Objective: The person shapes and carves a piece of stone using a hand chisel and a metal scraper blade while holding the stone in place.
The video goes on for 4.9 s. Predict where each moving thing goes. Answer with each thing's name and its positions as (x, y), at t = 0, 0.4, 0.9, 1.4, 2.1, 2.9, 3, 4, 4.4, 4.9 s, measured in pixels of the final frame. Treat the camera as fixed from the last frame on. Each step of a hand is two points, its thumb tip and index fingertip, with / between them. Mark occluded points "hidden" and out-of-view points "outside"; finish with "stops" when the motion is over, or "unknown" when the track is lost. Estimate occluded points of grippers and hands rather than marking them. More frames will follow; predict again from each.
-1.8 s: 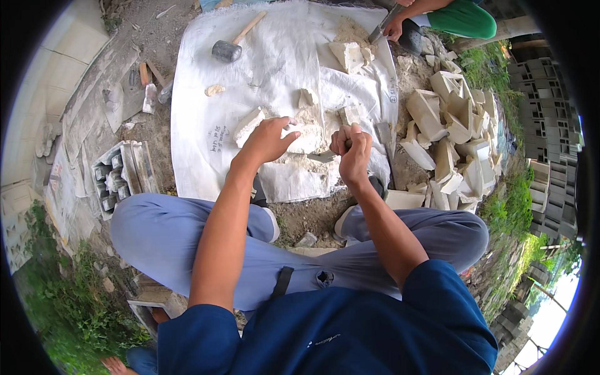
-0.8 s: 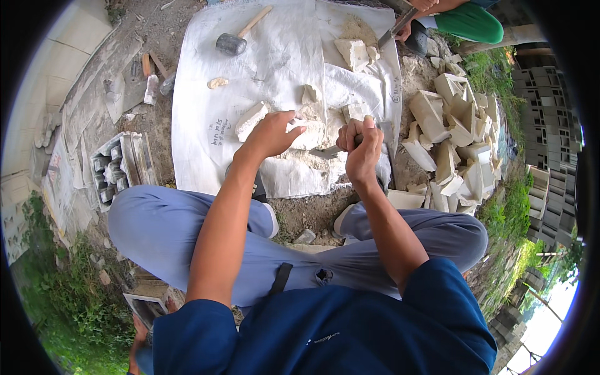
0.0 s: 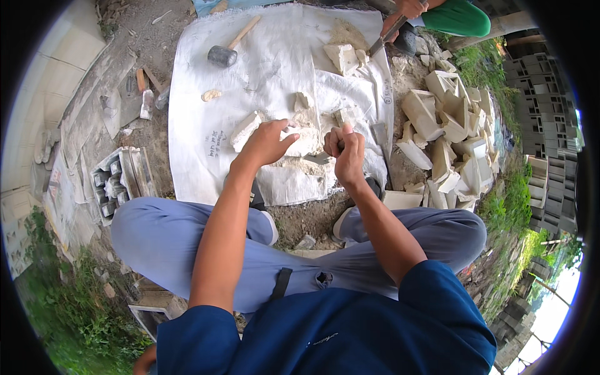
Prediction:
long dark metal scraper blade: (329, 155) (331, 153) (332, 157) (334, 153) (337, 152) (343, 139) (336, 141) (321, 145) (330, 143) (330, 141)
right hand: (347, 122)/(338, 153) (346, 123)/(340, 153) (346, 123)/(341, 153) (344, 125)/(341, 152) (353, 122)/(350, 151) (361, 118)/(361, 144) (353, 121)/(352, 145) (332, 121)/(335, 145) (343, 117)/(341, 141) (346, 111)/(342, 136)

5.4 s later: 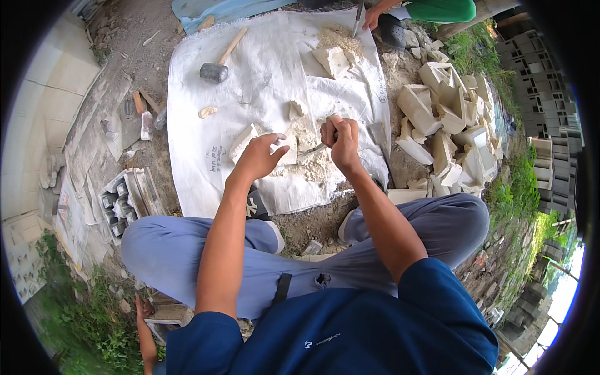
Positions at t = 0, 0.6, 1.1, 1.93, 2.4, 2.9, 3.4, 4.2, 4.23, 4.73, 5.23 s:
long dark metal scraper blade: (321, 146) (364, 146) (365, 145) (364, 148) (367, 144) (289, 101) (273, 110) stops
metal hand chisel with blocky head: (350, 144) (350, 144) (350, 144) (350, 144) (350, 144) (350, 144) (350, 144) (339, 142) (342, 143) (345, 163) (345, 160)
rough white stone block: (287, 151) (268, 152) (271, 155) (279, 154) stops
left hand: (288, 148)/(284, 138) (304, 157)/(305, 131) (302, 169)/(307, 145) (303, 147)/(296, 138) (273, 121)/(267, 114) (231, 125)/(228, 123) (253, 134)/(243, 123) (288, 174)/(283, 164) (288, 176)/(282, 167) (303, 170)/(299, 172) (306, 162)/(305, 162)
right hand: (335, 117)/(336, 141) (395, 124)/(385, 140) (392, 122)/(380, 139) (385, 125)/(375, 141) (389, 114)/(380, 130) (353, 69)/(343, 82) (341, 80)/(323, 90) (337, 152)/(342, 157) (335, 152)/(339, 157) (349, 174)/(357, 180) (357, 172)/(357, 164)

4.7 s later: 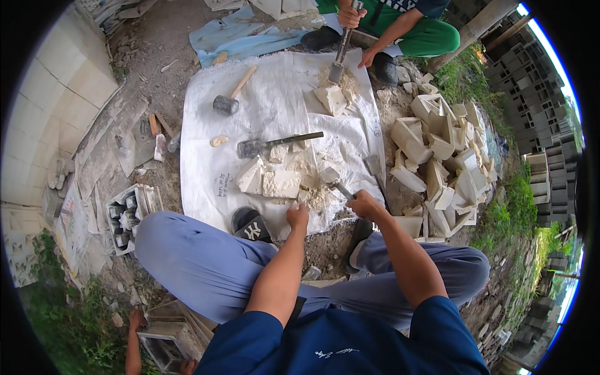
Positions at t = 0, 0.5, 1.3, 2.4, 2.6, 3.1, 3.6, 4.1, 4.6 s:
metal hand chisel with blocky head: (343, 190) (343, 188) (340, 171) (315, 158) (317, 162) (320, 160) (318, 164) stops
left hand: (305, 200)/(300, 203) (307, 193)/(306, 193) (297, 185)/(292, 184) (296, 182)/(289, 173) (296, 181)/(290, 172) (298, 179)/(292, 169) (296, 180)/(292, 171) (298, 178)/(292, 168) (296, 176)/(291, 165)
right hand: (347, 202)/(355, 208) (354, 201)/(354, 193) (345, 150)/(347, 159) (325, 129)/(331, 152) (334, 135)/(338, 155) (332, 138)/(330, 157) (320, 142)/(322, 159) (321, 144)/(325, 159) (330, 138)/(328, 158)

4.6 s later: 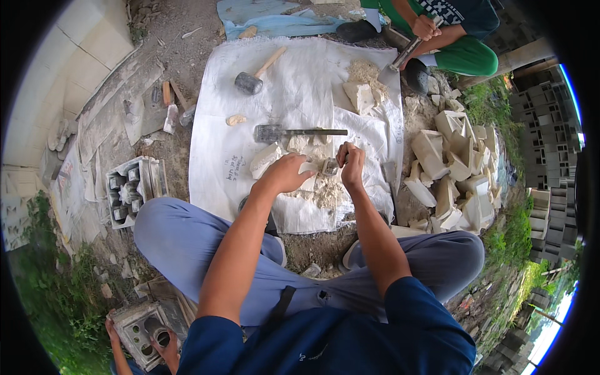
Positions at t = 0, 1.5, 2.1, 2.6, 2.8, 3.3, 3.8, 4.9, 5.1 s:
right hand: (353, 139)/(347, 160) (348, 129)/(345, 149) (339, 131)/(339, 152) (341, 132)/(337, 154) (349, 124)/(343, 148) (350, 123)/(346, 148) (347, 123)/(344, 149) (358, 140)/(348, 163) (357, 136)/(350, 160)

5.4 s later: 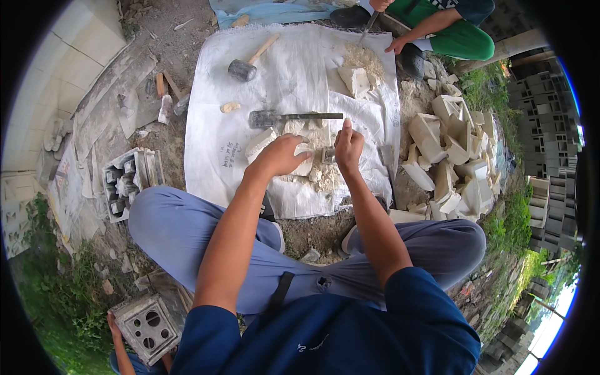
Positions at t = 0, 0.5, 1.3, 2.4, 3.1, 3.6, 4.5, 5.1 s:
metal hand chisel with blocky head: (333, 153) (325, 152) (332, 145) (335, 146) (327, 155) (318, 158) (327, 158) (325, 158)
right hand: (349, 119)/(342, 143) (337, 116)/(336, 141) (355, 105)/(351, 133) (354, 105)/(350, 133) (339, 122)/(336, 144) (330, 125)/(329, 148) (340, 124)/(339, 146) (335, 122)/(335, 143)

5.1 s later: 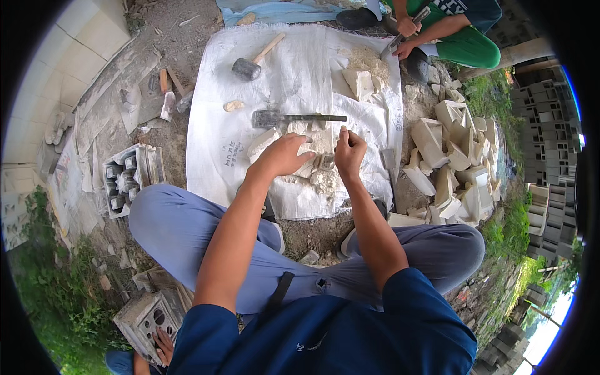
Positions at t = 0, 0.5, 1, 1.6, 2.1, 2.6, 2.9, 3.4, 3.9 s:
metal hand chisel with blocky head: (332, 159) (333, 161) (338, 167) (342, 166) (346, 163) (357, 162) (372, 161) (372, 163) (366, 166)
left hand: (311, 152)/(307, 138) (314, 155)/(307, 140) (320, 154)/(313, 139) (317, 159)/(312, 146) (315, 158)/(308, 144) (318, 158)/(312, 144) (325, 157)/(318, 141) stops
right hand: (344, 124)/(343, 145) (345, 129)/(343, 151) (352, 136)/(348, 157) (357, 135)/(354, 156) (363, 133)/(358, 155) (383, 135)/(377, 158) (405, 131)/(399, 156) (399, 137)/(391, 161) (401, 145)/(389, 164)

